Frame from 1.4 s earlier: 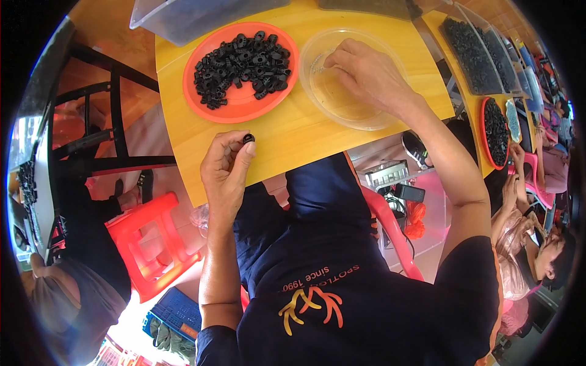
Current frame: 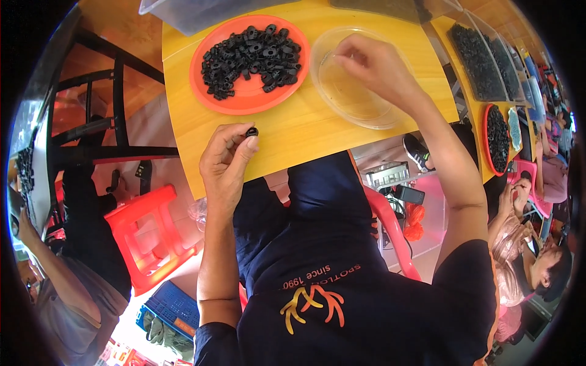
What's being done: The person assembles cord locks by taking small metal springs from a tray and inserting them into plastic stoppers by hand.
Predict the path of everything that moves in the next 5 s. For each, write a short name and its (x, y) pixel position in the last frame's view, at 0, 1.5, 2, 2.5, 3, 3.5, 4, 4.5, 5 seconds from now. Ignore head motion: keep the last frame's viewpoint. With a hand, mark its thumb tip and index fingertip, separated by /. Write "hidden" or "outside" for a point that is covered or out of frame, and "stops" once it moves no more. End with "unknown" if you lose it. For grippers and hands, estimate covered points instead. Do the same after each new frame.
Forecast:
black plastic cord lock body: (252, 133) (248, 133) (273, 134) (269, 133) (240, 130) (240, 130) (241, 131) (244, 129) (260, 124)
small metal spring: hidden (347, 63) (282, 127) (268, 133) hidden hidden hidden hidden hidden
small black plastic plunger: hidden hidden hidden hidden hidden hidden hidden (256, 110) (260, 122)
left hand: (255, 140)/(251, 127) (250, 141)/(248, 128) (272, 143)/(268, 131) (269, 143)/(265, 130) (244, 137)/(240, 128) (242, 136)/(238, 127) (243, 138)/(238, 129) (245, 137)/(242, 125) (258, 131)/(253, 119)
right hand: (340, 61)/(342, 58) (355, 66)/(349, 63) (292, 121)/(283, 116) (279, 130)/(276, 122) (247, 144)/(240, 125) (247, 94)/(245, 88) (258, 109)/(259, 100) (260, 105)/(253, 103) (265, 117)/(257, 112)

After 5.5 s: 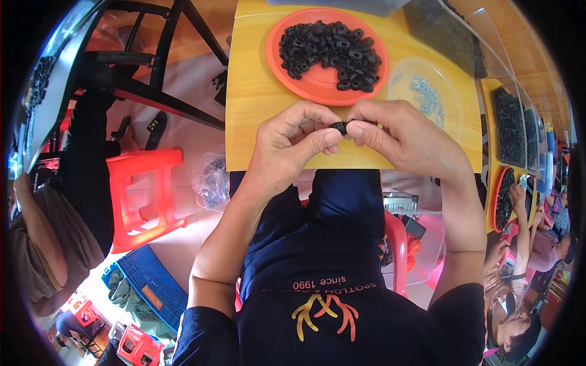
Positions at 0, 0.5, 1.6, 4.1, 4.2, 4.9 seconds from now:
black plastic cord lock body: (338, 128) (333, 132) (329, 114) hidden hidden hidden
black plastic cord lock body: hidden hidden hidden (299, 116) (299, 116) (311, 120)
left hand: (336, 134)/(335, 122) (332, 136)/(331, 128) (327, 129)/(330, 86) (302, 124)/(303, 110) (302, 125)/(302, 112) (309, 128)/(310, 112)
right hand: (354, 129)/(359, 127) (344, 133)/(354, 141) (342, 103)/(320, 102) (424, 82)/(420, 77) (435, 82)/(431, 77) (412, 100)/(414, 97)

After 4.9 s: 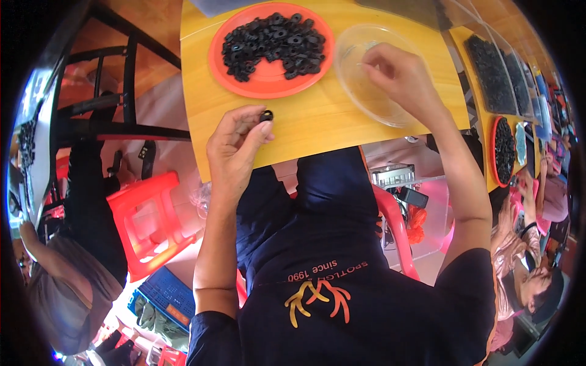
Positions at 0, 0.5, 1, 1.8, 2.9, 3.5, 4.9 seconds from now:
black plastic cord lock body: (266, 116) (290, 122) (253, 114) hidden (245, 116) (258, 114) (267, 109)
small metal spring: (361, 64) (294, 119) hidden hidden hidden hidden hidden
small black plastic plunger: hidden hidden hidden hidden (272, 88) (271, 98) (267, 101)
left hand: (265, 124)/(263, 109) (288, 133)/(283, 118) (254, 121)/(251, 112) unknown
right hand: (367, 68)/(370, 64) (304, 115)/(300, 110) (271, 132)/(254, 108) (271, 74)/(264, 70) (277, 93)/(277, 81) (281, 101)/(267, 92) (279, 96)/(272, 98)

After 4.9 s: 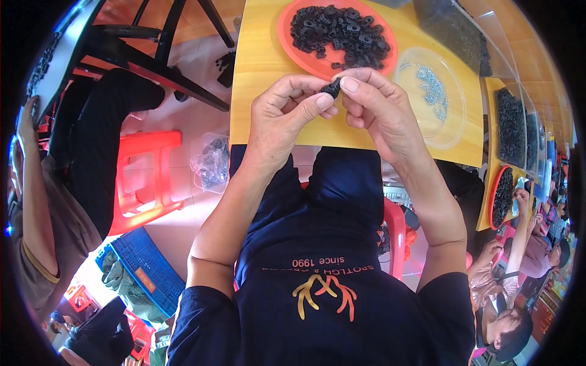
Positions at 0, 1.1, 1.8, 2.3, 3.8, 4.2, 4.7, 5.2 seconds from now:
black plastic cord lock body: (330, 91) (337, 106) (340, 112) (337, 96) hidden hidden hidden hidden
small black plastic plunger: (337, 83) (345, 104) (346, 112) (346, 95) hidden hidden hidden hidden
left hand: (326, 98)/(325, 86) (334, 112)/(336, 102) (338, 115)/(339, 108) (343, 108)/(354, 80) (316, 96)/(316, 76) (317, 95)/(318, 78) (311, 89)/(313, 74) (314, 92)/(317, 78)
right hand: (352, 82)/(340, 82) (352, 104)/(355, 106) (351, 111)/(364, 118) (361, 86)/(322, 93) (336, 57)/(329, 52) (342, 67)/(340, 59) (356, 47)/(353, 42) (342, 47)/(336, 41)

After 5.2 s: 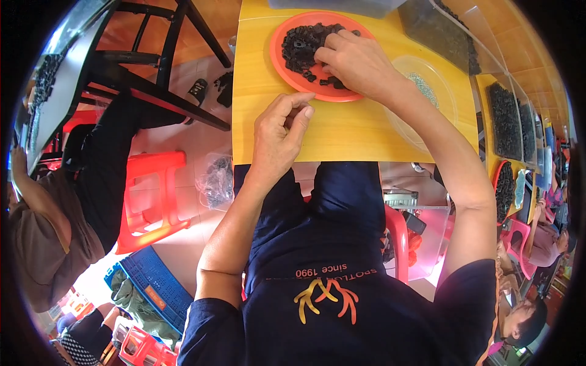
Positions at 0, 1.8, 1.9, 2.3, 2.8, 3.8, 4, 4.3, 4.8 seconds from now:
black plastic cord lock body: hidden (311, 111) (310, 111) (310, 111) (341, 114) (322, 110) (307, 105) (307, 107) hidden
small black plastic plunger: (324, 82) (324, 82) (324, 82) (324, 82) (324, 82) (324, 82) (324, 82) (323, 77) (321, 66)
left hand: (309, 110)/(311, 96) (309, 118)/(309, 108) (309, 118)/(308, 108) (308, 118)/(308, 107) (337, 121)/(336, 108) (320, 116)/(318, 106) (307, 113)/(305, 103) (305, 114)/(303, 103) unknown
right hand: (333, 63)/(326, 58) (402, 88)/(396, 78) (404, 90)/(399, 80) (400, 94)/(402, 88) (387, 93)/(381, 85) (337, 123)/(336, 103) (338, 77)/(336, 70) (329, 79)/(328, 72) (327, 69)/(318, 58)

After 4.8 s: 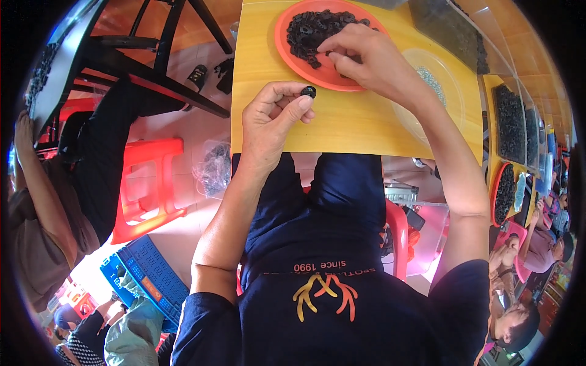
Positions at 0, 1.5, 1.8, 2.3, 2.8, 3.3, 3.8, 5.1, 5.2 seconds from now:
black plastic cord lock body: hidden (348, 125) (344, 122) (350, 122) (347, 106) (344, 104) outside hidden hidden
small black plastic plunger: (329, 54) (355, 125) (350, 122) (357, 123) (360, 103) hidden hidden hidden hidden
right hand: (336, 57)/(326, 46) (361, 129)/(375, 134) (356, 124)/(366, 134) (363, 122)/(358, 137) (372, 93)/(334, 105) (361, 97)/(328, 100) outside (337, 94)/(331, 86) (339, 96)/(333, 88)

